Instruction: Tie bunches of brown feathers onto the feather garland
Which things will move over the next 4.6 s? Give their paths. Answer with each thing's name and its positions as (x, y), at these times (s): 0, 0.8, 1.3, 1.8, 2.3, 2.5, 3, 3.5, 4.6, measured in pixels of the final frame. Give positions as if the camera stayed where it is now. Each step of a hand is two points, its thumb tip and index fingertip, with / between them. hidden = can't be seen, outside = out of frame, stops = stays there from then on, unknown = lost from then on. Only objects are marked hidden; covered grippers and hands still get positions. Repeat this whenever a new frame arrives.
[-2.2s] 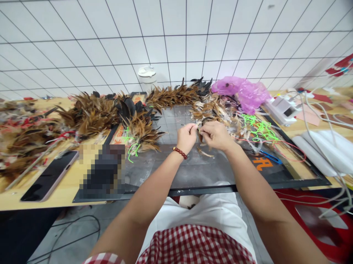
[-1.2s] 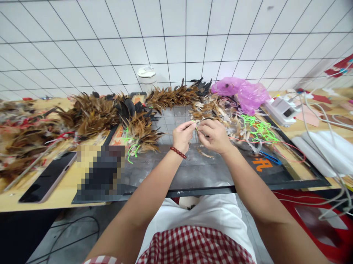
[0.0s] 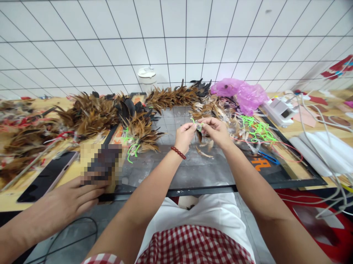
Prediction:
left hand: (199, 124)/(197, 127) (196, 122)/(194, 126) (193, 122)/(193, 124) (196, 123)/(195, 127) (196, 124)/(197, 127) (194, 122)/(193, 128) (196, 120)/(196, 126) (196, 126)/(195, 127) (204, 129)/(200, 133)
right hand: (202, 125)/(201, 125) (199, 125)/(197, 121) (195, 127)/(197, 129) (195, 128)/(194, 124) (199, 125)/(198, 127) (195, 130)/(193, 128) (197, 129)/(196, 129) (198, 132)/(193, 129) (205, 125)/(202, 126)

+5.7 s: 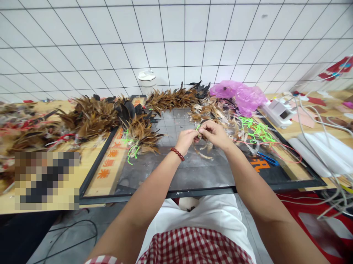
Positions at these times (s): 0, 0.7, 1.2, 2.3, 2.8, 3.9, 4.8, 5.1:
brown feather bunch with green string: (199, 133) (197, 132) (199, 131) (196, 136) (197, 131) (200, 123) (139, 135) (144, 139)
left hand: (199, 133)/(200, 136) (198, 129)/(196, 130) (199, 127)/(196, 126) (189, 124)/(186, 126) (191, 124)/(189, 127) (198, 132)/(196, 133) (131, 136)/(129, 134) (137, 143)/(138, 141)
right hand: (200, 130)/(201, 134) (199, 132)/(199, 133) (200, 126)/(198, 127) (196, 138)/(198, 140) (198, 132)/(200, 134) (197, 130)/(201, 131) (201, 125)/(200, 125) (200, 126)/(199, 126)

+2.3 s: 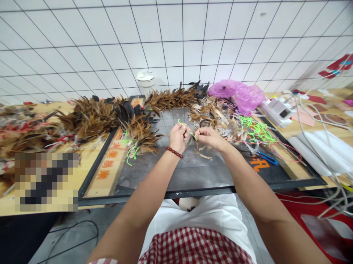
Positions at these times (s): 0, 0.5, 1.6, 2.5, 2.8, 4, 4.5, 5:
brown feather bunch with green string: (195, 136) (196, 131) (199, 123) (138, 135) (143, 139) hidden hidden hidden
left hand: (188, 124)/(185, 126) (190, 124)/(187, 128) (197, 132)/(195, 133) (130, 137)/(128, 134) (136, 144)/(137, 141) (196, 127)/(198, 129) (199, 133)/(198, 135) (193, 129)/(194, 133)
right hand: (195, 138)/(197, 140) (197, 132)/(199, 134) (196, 130)/(200, 131) (200, 125)/(199, 125) (199, 126)/(198, 126) (198, 129)/(200, 131) (205, 121)/(206, 123) (203, 127)/(207, 115)

